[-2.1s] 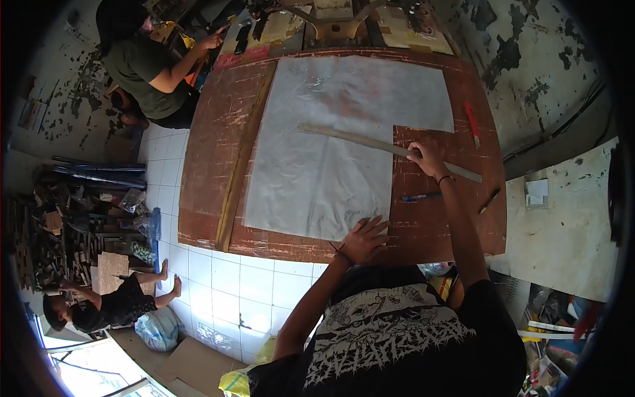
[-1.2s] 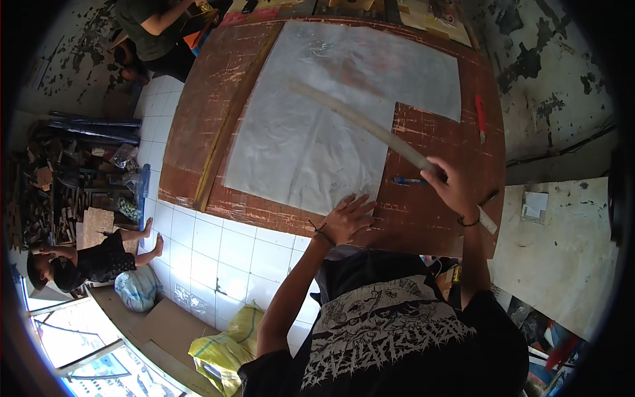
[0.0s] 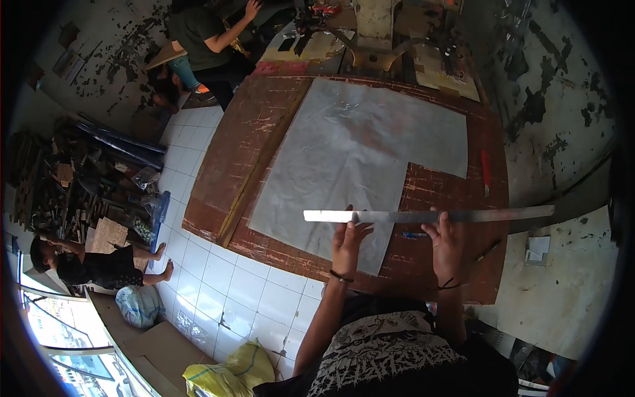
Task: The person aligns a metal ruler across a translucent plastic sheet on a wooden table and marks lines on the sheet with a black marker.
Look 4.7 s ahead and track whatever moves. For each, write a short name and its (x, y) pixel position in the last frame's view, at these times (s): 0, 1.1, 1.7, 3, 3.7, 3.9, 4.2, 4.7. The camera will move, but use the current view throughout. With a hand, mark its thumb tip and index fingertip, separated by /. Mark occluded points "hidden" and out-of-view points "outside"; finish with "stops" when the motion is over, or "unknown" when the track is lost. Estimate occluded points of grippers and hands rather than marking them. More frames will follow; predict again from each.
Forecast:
long metal ruler: (437, 216) (408, 280) (392, 272) stops
left hand: (350, 220)/(351, 204) (314, 241)/(315, 242) (322, 247)/(304, 238) (322, 252)/(307, 244) stops
right hand: (447, 211)/(445, 205) (394, 280)/(392, 267) (386, 272)/(384, 260) (381, 275)/(381, 262) (383, 278)/(387, 267) stops

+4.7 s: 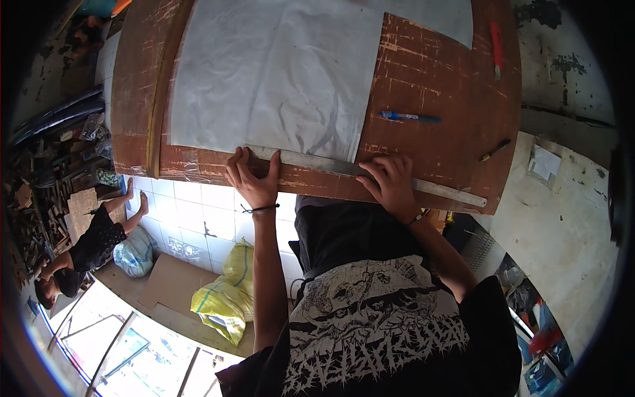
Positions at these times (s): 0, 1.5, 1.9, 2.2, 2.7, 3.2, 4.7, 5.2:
long metal ruler: (367, 172) (365, 172) (364, 172) (363, 171) (368, 157) (381, 148) stops
blue pen: (411, 117) (411, 117) (411, 117) (411, 117) (411, 117) (402, 117) (426, 78) (426, 78)
left hand: (274, 150)/(246, 146) (276, 152)/(244, 147) (262, 165)/(248, 148) (261, 159)/(250, 150) (271, 150)/(261, 143) (275, 144)/(264, 137) (291, 140)/(259, 137) (294, 140)/(261, 138)
right hand: (360, 178)/(363, 161) (356, 178)/(360, 159) (343, 175)/(349, 153) (345, 175)/(349, 155) (357, 163)/(361, 144) (404, 120)/(407, 107) (389, 160)/(394, 140) (394, 158)/(395, 142)

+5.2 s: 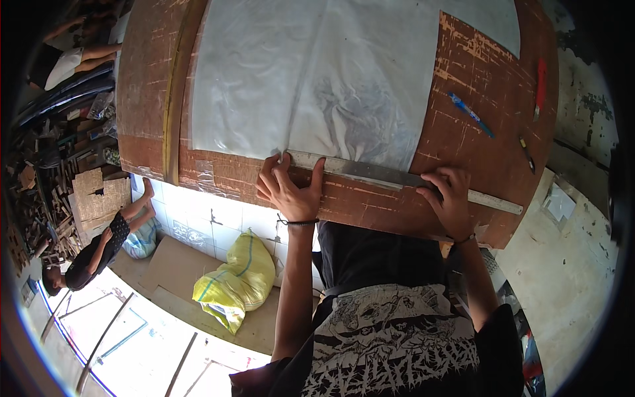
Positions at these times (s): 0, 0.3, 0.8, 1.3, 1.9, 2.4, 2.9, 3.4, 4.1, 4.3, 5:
long metal ruler: (413, 181) (411, 181) (409, 180) (408, 180) (407, 180) (408, 181) (407, 181) (407, 181) (412, 181) (418, 181) (464, 202)
left hand: (321, 158)/(285, 153) (319, 158)/(285, 153) (310, 157)/(277, 151) (311, 155)/(279, 148) (308, 155)/(274, 148) (317, 156)/(280, 153) (314, 155)/(278, 151) (311, 155)/(277, 151) (318, 154)/(284, 148) (317, 153)/(287, 149) (274, 147)/(276, 133)
right hand: (421, 189)/(426, 173) (418, 189)/(424, 174) (413, 189)/(420, 173) (399, 188)/(410, 167) (403, 187)/(410, 173) (407, 187)/(414, 172) (405, 188)/(412, 171) (404, 189)/(411, 173) (407, 185)/(414, 170) (407, 182)/(414, 169) (458, 205)/(466, 189)

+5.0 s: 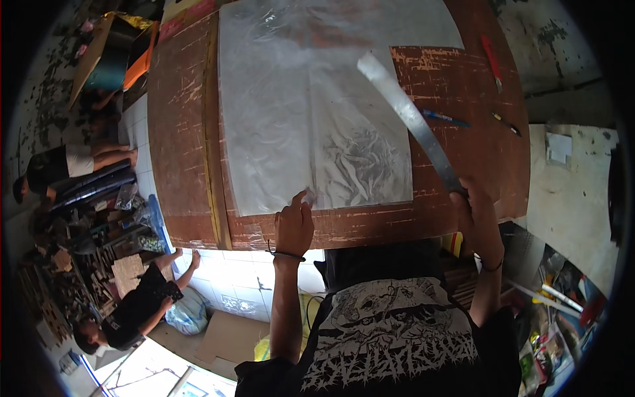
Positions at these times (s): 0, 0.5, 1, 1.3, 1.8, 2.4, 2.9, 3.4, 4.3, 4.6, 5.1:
long metal ruler: (455, 187) (354, 91) (252, 145) (341, 155) (310, 227) (317, 223) (317, 224) (318, 214) (319, 215) (317, 213) (314, 206)
left hand: (306, 200)/(303, 190) (339, 215)/(348, 207) (300, 214)/(304, 213) (283, 166)/(286, 156) (305, 154)/(303, 114) (311, 160)/(306, 113) (310, 150)/(304, 110) (313, 156)/(302, 103) (312, 157)/(303, 100) (311, 155)/(302, 100) (311, 145)/(304, 99)
right hand: (452, 191)/(454, 176) (323, 37)/(331, 21) (260, 167)/(264, 162) (346, 178)/(354, 171) (310, 240)/(322, 234) (323, 236)/(337, 242) (326, 250)/(334, 256) (325, 238)/(334, 247) (324, 233)/(333, 242) (323, 231)/(337, 241) (319, 245)/(320, 256)

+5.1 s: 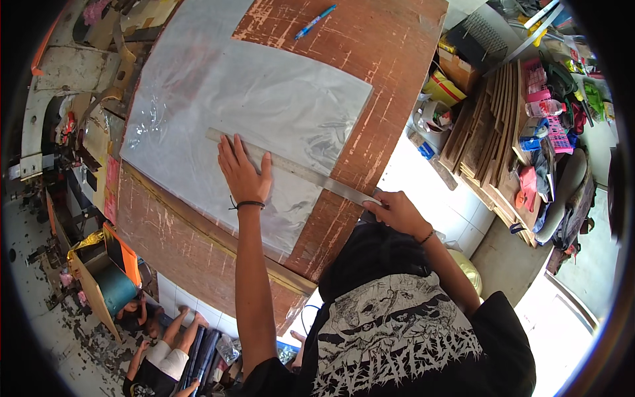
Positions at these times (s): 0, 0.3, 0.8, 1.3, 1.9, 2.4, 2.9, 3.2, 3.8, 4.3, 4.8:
long metal ruler: (327, 183) (326, 179) (324, 178) (321, 177) (315, 175) (304, 168) (310, 171) (317, 175) (321, 177) (314, 177) (313, 176)
right hand: (366, 202)/(379, 209) (357, 195)/(373, 203) (364, 196)/(372, 186) (365, 196)/(361, 186) (357, 192)/(356, 183) (358, 190)/(358, 181) (358, 191)/(357, 183) (355, 192)/(355, 183) (353, 193)/(352, 184) (349, 200)/(350, 186) (350, 201)/(352, 187)

